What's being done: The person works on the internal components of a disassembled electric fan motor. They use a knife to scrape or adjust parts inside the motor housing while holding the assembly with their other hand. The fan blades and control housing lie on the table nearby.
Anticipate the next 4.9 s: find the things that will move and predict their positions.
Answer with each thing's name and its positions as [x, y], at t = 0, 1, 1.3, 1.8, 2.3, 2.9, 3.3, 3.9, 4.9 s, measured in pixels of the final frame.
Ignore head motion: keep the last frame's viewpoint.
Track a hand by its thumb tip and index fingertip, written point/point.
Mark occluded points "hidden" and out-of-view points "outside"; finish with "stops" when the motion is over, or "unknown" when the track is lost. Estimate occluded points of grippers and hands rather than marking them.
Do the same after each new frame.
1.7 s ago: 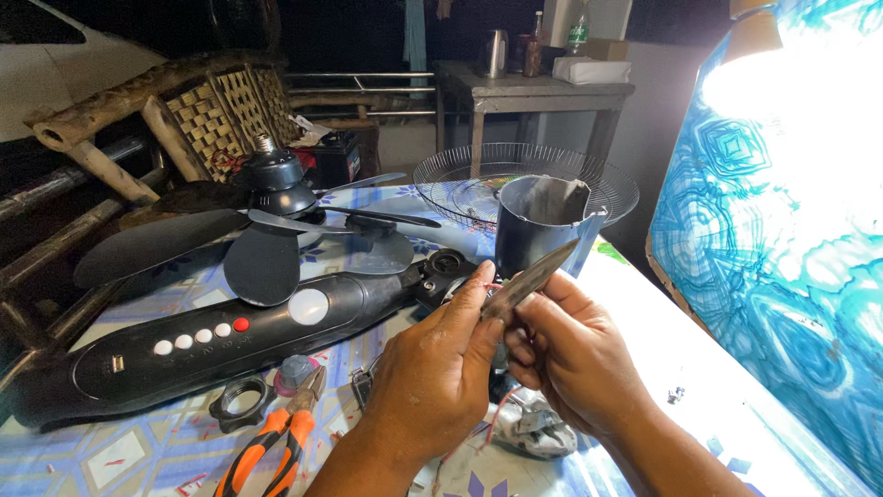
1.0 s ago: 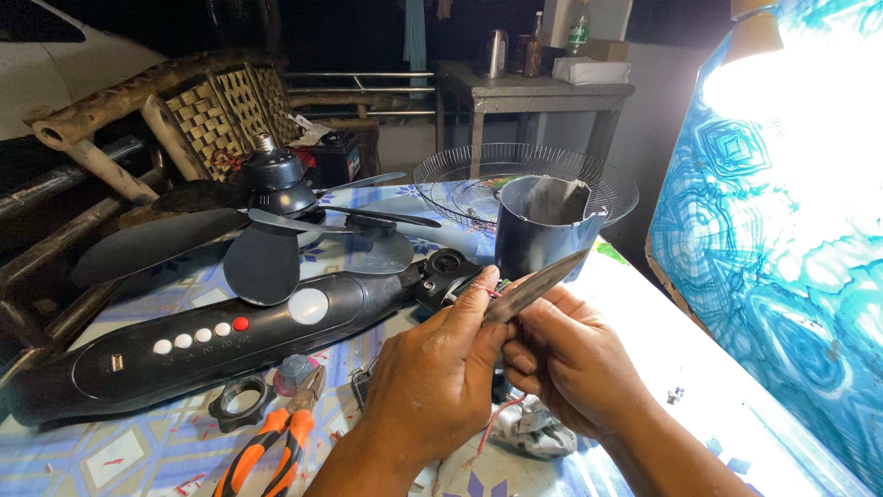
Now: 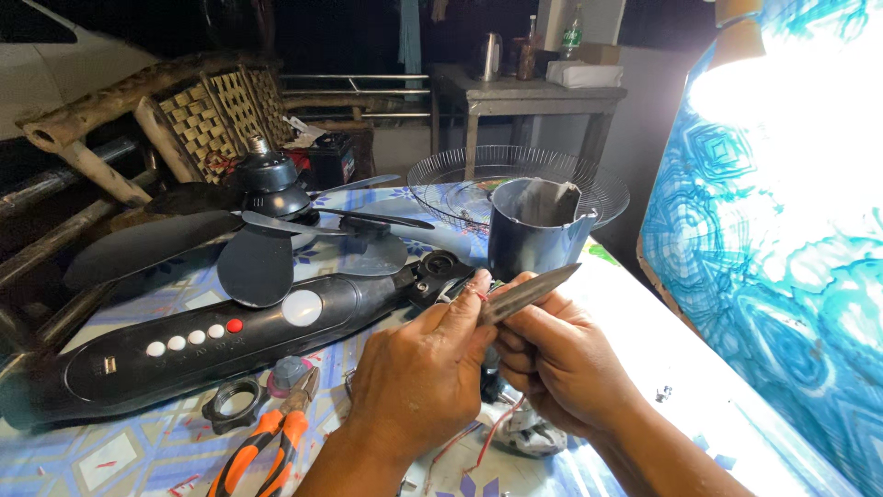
small pointed knife: [524, 295] [414, 312] [430, 335] [389, 296] [388, 294] [493, 323] [500, 330] [492, 325] [494, 325]
round metal fan motor: [491, 370] [485, 337] [486, 349] [484, 330] [484, 328] [497, 311] [492, 313] stops
thin red and black wire: [486, 297] [443, 336] [454, 341] [444, 351] [446, 338] [462, 332] [453, 329] stops
left hand: [487, 334]/[483, 275] [399, 343]/[397, 310] [446, 361]/[432, 321] [426, 334]/[429, 355] [422, 327]/[433, 344] [465, 356]/[450, 323] [470, 358]/[449, 372] [464, 351]/[442, 359] [472, 356]/[447, 374]
right hand: [515, 300]/[500, 306] [469, 340]/[457, 318] [472, 348]/[462, 313] [465, 361]/[454, 324] [469, 354]/[459, 343] [493, 329]/[472, 320] [481, 331]/[471, 333] [492, 320]/[482, 339] [489, 335]/[476, 329]

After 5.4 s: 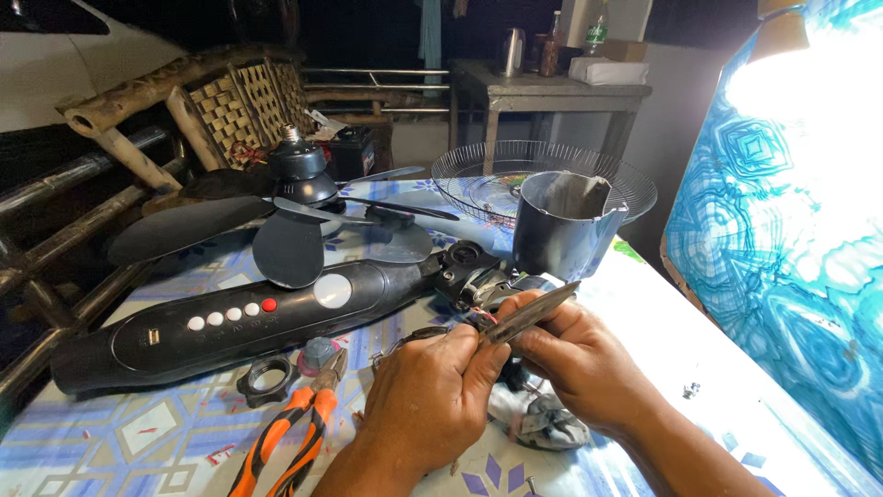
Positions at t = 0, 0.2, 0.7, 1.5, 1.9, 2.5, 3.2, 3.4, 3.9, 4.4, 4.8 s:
small pointed knife: [526, 316] [515, 318] [449, 294] [510, 301] [496, 296] [522, 292] [529, 292] [527, 292] [523, 297] [511, 291] [512, 292]
round metal fan motor: [519, 315] [518, 318] [510, 329] [507, 328] [517, 326] [521, 335] stops
thin red and black wire: [486, 318] [488, 315] [500, 320] [518, 308] [524, 294] [521, 321] [519, 317] [520, 318] [515, 323] [504, 321] [507, 322]
left hand: [501, 347]/[476, 361] [476, 331]/[453, 354] [484, 335]/[481, 323] [489, 347]/[480, 305] [467, 341]/[451, 298] [498, 343]/[492, 307] [498, 367]/[506, 305] [498, 377]/[506, 306] [492, 379]/[499, 318] [481, 373]/[491, 311] [489, 378]/[494, 313]
right hand: [519, 335]/[503, 322] [523, 330]/[511, 326] [521, 322]/[512, 336] [526, 306]/[514, 309] [537, 306]/[530, 302] [531, 326]/[530, 322] [530, 323]/[524, 319] [528, 323]/[526, 316] [526, 328]/[520, 320] [515, 330]/[514, 320] [517, 331]/[518, 321]

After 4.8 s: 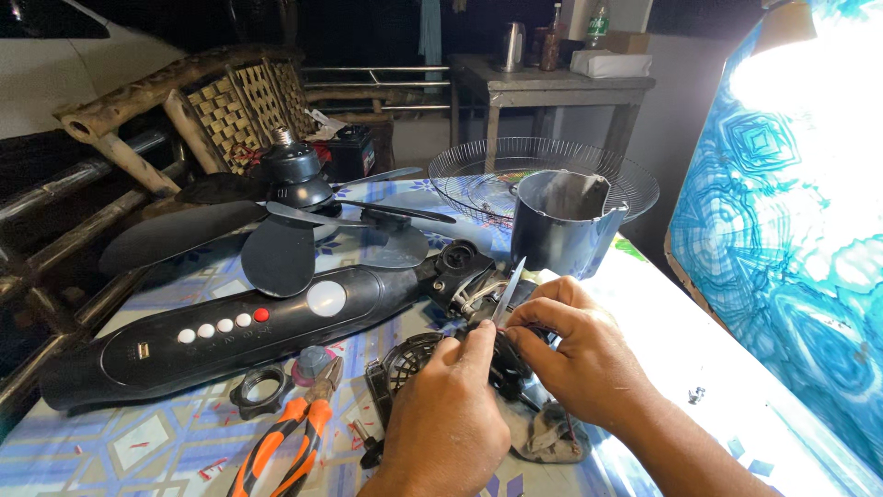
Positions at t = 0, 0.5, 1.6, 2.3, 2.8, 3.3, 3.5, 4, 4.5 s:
small pointed knife: [505, 297] [502, 299] [490, 292] [499, 293] [502, 298] [497, 301] [493, 298] [498, 281] [525, 296]
round metal fan motor: [509, 348] [509, 348] [509, 348] [509, 348] [509, 348] [509, 348] [519, 314] [512, 328] [508, 321]
thin red and black wire: [501, 329] [500, 331] [497, 324] [499, 327] [500, 325] [499, 328] [504, 320] [516, 299] [518, 289]
left hand: [482, 387]/[487, 319] [490, 392]/[485, 325] [484, 380]/[478, 311] [495, 391]/[485, 319] [490, 391]/[484, 322] [493, 399]/[484, 323] [479, 383]/[484, 321] [474, 358]/[478, 305] [491, 374]/[492, 320]
right hand: [511, 338]/[513, 327] [510, 336]/[511, 325] [509, 331]/[514, 325] [508, 333]/[508, 320] [510, 326]/[513, 318] [507, 332]/[509, 327] [495, 371]/[492, 363] [528, 306]/[529, 302] [535, 304]/[526, 298]

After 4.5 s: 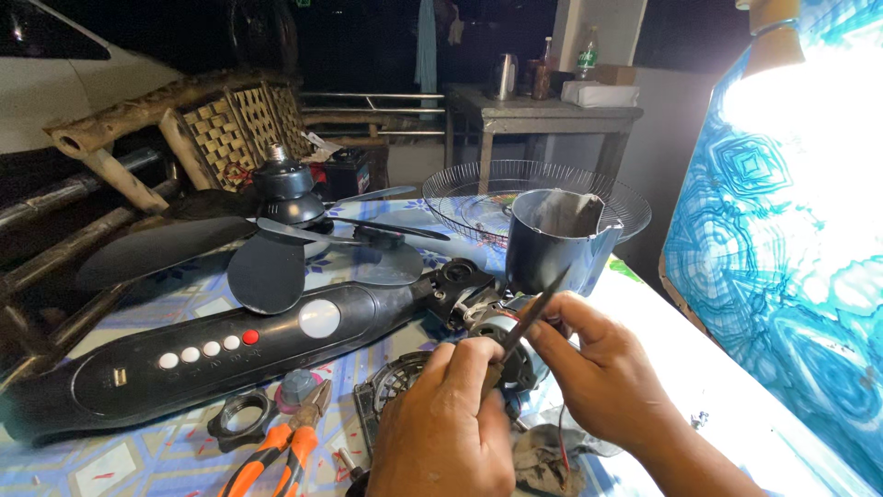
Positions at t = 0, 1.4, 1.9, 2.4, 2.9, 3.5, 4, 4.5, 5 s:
small pointed knife: [524, 323] [537, 324] [524, 333] [526, 330] [523, 330] [514, 315] [517, 315] [520, 317] [519, 349]
thin red and black wire: [516, 315] [517, 333] [519, 339] [524, 331] [521, 333] [509, 336] [508, 335] [516, 335] [535, 317]
left hand: [489, 404]/[490, 347] [506, 392]/[507, 325] [503, 392]/[503, 333] [505, 389]/[506, 334] [500, 398]/[505, 347] [494, 392]/[505, 342] [499, 390]/[509, 343] [498, 394]/[512, 352] [507, 389]/[517, 352]
right hand: [533, 331]/[524, 324] [532, 350]/[516, 336] [525, 350]/[517, 353] [534, 339]/[533, 349] [534, 338]/[530, 338] [522, 345]/[519, 342] [531, 344]/[530, 347] [529, 340]/[528, 335] [545, 327]/[535, 328]

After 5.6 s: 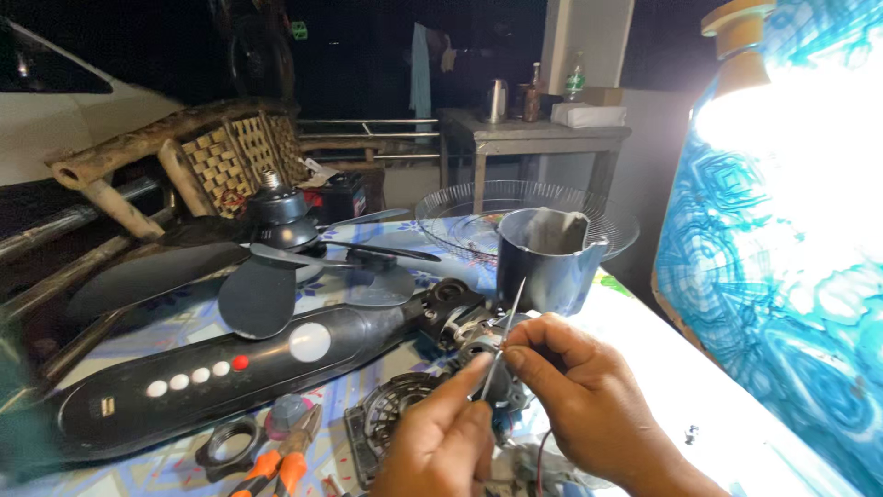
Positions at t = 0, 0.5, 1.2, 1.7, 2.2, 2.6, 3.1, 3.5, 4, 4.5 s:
small pointed knife: [504, 338] [500, 336] [437, 318] [436, 316] [443, 326] [443, 314] [432, 309] [433, 312] [443, 318] [520, 341]
thin red and black wire: [499, 351] [502, 347] [477, 391] [472, 378] [472, 385] [472, 379] [472, 378] [475, 376] [481, 373] [508, 352]
left hand: [486, 415]/[497, 366] [481, 411]/[491, 370] [462, 387]/[472, 367] [469, 389]/[463, 386] [466, 382]/[461, 388] [462, 381]/[458, 393] [460, 373]/[458, 385] [463, 373]/[460, 385] [470, 380]/[465, 387] [511, 404]/[515, 390]
right hand: [519, 358]/[516, 357] [514, 357]/[512, 353] [488, 396]/[480, 405] [489, 385]/[485, 384] [488, 390]/[481, 379] [487, 386]/[486, 387] [487, 391]/[471, 365] [495, 383]/[480, 383] [502, 378]/[491, 382] [526, 350]/[514, 353]

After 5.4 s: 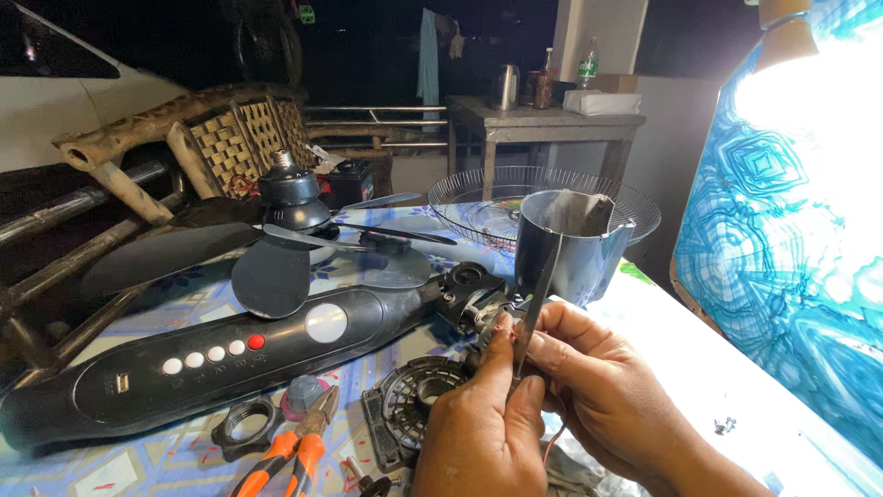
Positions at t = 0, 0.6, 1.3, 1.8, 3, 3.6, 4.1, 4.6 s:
small pointed knife: [535, 306] [542, 314] [515, 313] [443, 309] [467, 307] [475, 314] [500, 342] [514, 354]
round metal fan motor: [499, 335] [503, 338] [507, 341] [505, 343] [507, 356] [506, 351] [513, 363] [522, 363]
thin red and black wire: [517, 333] [528, 333] [521, 349] [506, 368] [498, 380] [506, 356] [506, 360] [523, 346]
left hand: [528, 389]/[504, 325] [536, 393]/[512, 330] [535, 370]/[552, 401] [487, 358]/[488, 367] [489, 378]/[490, 384] [496, 374]/[493, 366] [487, 392]/[503, 389] [506, 420]/[505, 368]
right hand: [540, 336]/[526, 333] [550, 331]/[527, 330] [526, 350]/[523, 345] [520, 370]/[513, 378] [515, 381]/[503, 378] [525, 364]/[519, 362] [519, 370]/[517, 366] [538, 355]/[535, 344]

